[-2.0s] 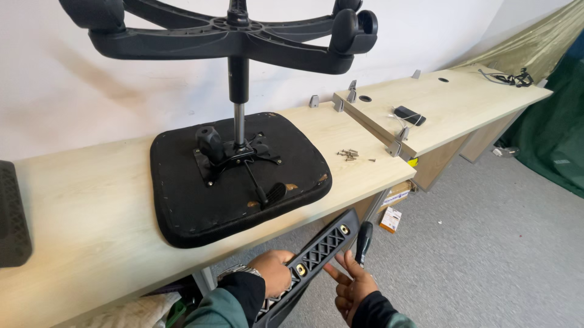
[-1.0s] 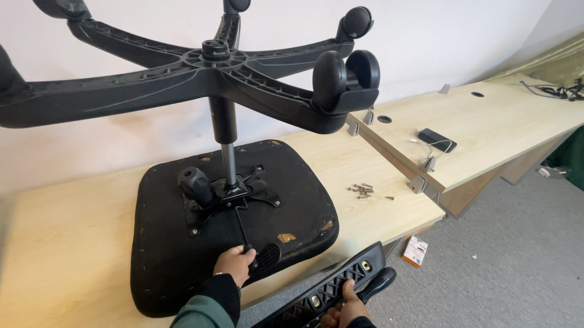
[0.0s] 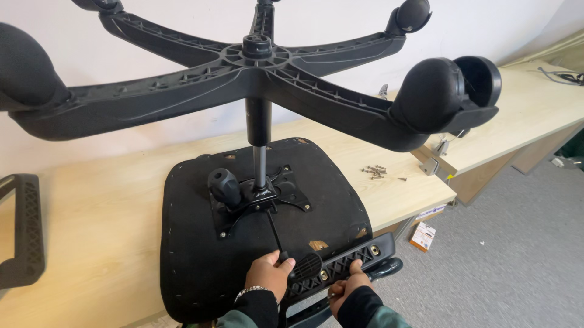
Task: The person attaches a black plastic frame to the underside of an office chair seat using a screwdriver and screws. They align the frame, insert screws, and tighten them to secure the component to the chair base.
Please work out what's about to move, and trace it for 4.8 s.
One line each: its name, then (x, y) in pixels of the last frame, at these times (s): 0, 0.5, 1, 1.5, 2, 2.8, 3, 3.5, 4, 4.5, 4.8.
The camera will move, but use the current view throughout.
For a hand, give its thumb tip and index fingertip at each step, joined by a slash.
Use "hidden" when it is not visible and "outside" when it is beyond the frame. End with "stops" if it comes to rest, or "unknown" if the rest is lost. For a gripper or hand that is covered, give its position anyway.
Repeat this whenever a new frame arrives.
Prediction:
black plastic armrest frame: (328, 272) (320, 262) (317, 260) (313, 255) (314, 256) (313, 253) (313, 251) (305, 256) (296, 264) stops
black-handled screwdriver: (380, 272) (370, 266) (371, 262) (349, 238) (380, 236) (374, 231) (373, 229) (357, 229) (375, 207) (361, 191) (358, 186)
left hand: (290, 260)/(276, 255) (265, 283)/(261, 264) (275, 319)/(254, 265) (278, 310)/(251, 263) (278, 305)/(252, 263) (280, 309)/(251, 260) (281, 306)/(252, 258) (267, 300)/(242, 262) (258, 294)/(236, 264) (256, 307)/(235, 269) (256, 304)/(236, 268)
right hand: (359, 263)/(351, 275) (349, 251)/(341, 265) (349, 250)/(339, 261) (340, 248)/(346, 265) (356, 248)/(368, 257) (353, 241)/(368, 248) (353, 241)/(364, 249) (352, 242)/(366, 255) (389, 212)/(380, 206) (375, 195)/(368, 191) (369, 192)/(366, 188)

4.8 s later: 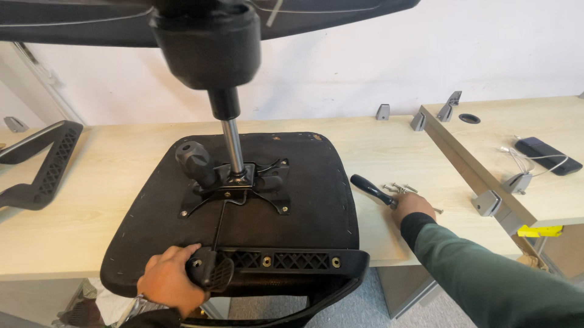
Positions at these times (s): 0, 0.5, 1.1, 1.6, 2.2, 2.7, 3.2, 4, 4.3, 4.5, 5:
black plastic armrest frame: (268, 261) (273, 272) (271, 275) (273, 272) stops
black-handled screwdriver: (381, 196) (382, 214) (375, 245) (375, 253) (378, 235) (359, 238) (332, 246) (338, 240) (338, 240) (340, 241) (360, 230)
small metal screw: hidden (359, 240) (347, 265) (349, 269) (353, 251) (346, 262) hidden hidden hidden hidden (349, 261)
left hand: (203, 292)/(197, 247) (215, 305)/(204, 259) (213, 306)/(203, 263) (225, 299)/(204, 259) (237, 296)/(207, 257) (228, 307)/(204, 258) (215, 312)/(201, 258) (212, 315)/(201, 259) (211, 320)/(203, 263) (211, 317)/(204, 261) (211, 309)/(204, 260)
right hand: (393, 206)/(392, 201) (365, 230)/(369, 239) (354, 256)/(361, 269) (359, 258)/(355, 269) (363, 245)/(362, 255) (346, 250)/(357, 260) (328, 265)/(352, 270) (330, 258)/(354, 261) (331, 260)/(353, 265) (333, 264)/(353, 267) (357, 247)/(360, 258)

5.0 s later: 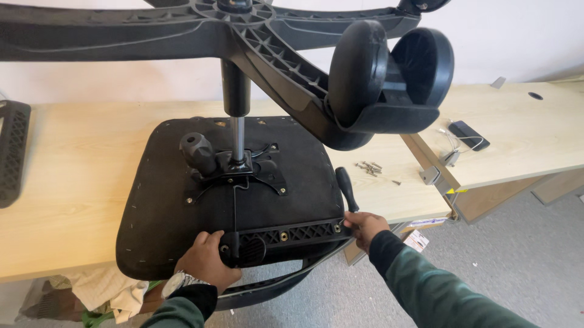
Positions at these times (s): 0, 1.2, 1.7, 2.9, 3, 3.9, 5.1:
black-handled screwdriver: (349, 199) (366, 198) (367, 194) (335, 204) (334, 204) (335, 205) (333, 208)
small metal screw: (341, 224) (350, 217) (350, 213) hidden hidden hidden hidden
left hand: (235, 274)/(217, 234) (238, 268)/(219, 233) (240, 264)/(217, 232) (244, 264)/(217, 235) (245, 262)/(218, 234) (243, 266)/(217, 235) (246, 268)/(217, 239)
right hand: (347, 212)/(350, 221) (358, 210)/(360, 216) (359, 207)/(360, 214) (336, 224)/(340, 227) (336, 224)/(339, 227) (332, 221)/(342, 224) (332, 223)/(344, 225)

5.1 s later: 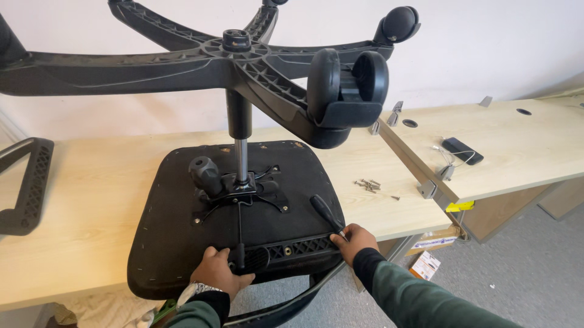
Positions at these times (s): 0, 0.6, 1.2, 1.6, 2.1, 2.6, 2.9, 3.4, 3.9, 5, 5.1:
black-handled screwdriver: (333, 222) (331, 226) (338, 222) (352, 209) hidden hidden hidden hidden (363, 229) (343, 226) (341, 226)
right hand: (332, 236)/(345, 239) (333, 242)/(344, 243) (334, 238)/(344, 240) (343, 223)/(363, 231) (468, 113)/(470, 121) (493, 52)/(493, 65) (493, 58)/(491, 71) (476, 95)/(473, 107) (356, 241)/(359, 236) (337, 241)/(347, 242) (335, 242)/(345, 241)

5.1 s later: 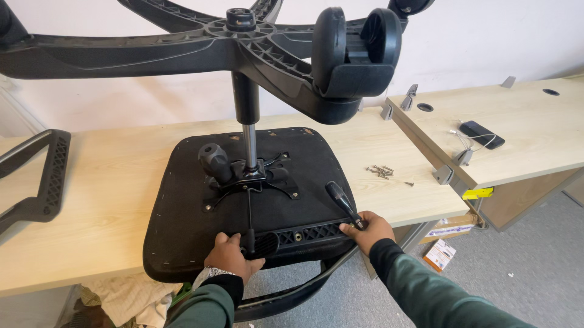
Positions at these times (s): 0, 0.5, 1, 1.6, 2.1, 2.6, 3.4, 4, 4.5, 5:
black-handled screwdriver: (350, 211) (350, 212) (348, 210) (374, 208) (357, 220) (370, 197) (376, 199) (374, 203) (372, 204) (382, 203)
left hand: (261, 264)/(234, 237) (261, 261)/(236, 230) (266, 267)/(234, 230) (251, 283)/(237, 232) (247, 283)/(236, 235) (245, 279)/(235, 234) (242, 277)/(236, 233) stops
right hand: (344, 227)/(354, 226) (344, 228)/(355, 228) (342, 232)/(352, 225) (377, 215)/(367, 208) (348, 231)/(347, 218) (368, 204)/(402, 154) (373, 202)/(388, 166) (372, 206)/(387, 174) (365, 205)/(376, 179) (385, 195)/(401, 159)

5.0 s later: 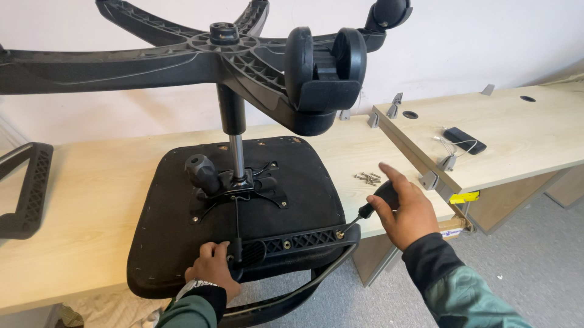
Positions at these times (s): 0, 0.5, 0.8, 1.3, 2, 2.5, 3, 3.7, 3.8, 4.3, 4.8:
black-handled screwdriver: (369, 209) (365, 211) (365, 209) (357, 210) (356, 209) (359, 210) stops
right hand: (372, 200)/(386, 165) (367, 204)/(379, 170) (369, 208)/(380, 170) (352, 212)/(360, 176) (361, 211)/(360, 171) (356, 211)/(361, 179) (357, 210)/(365, 173) (363, 212)/(371, 178) (360, 213)/(370, 181) (361, 210)/(367, 176) (362, 210)/(379, 164)

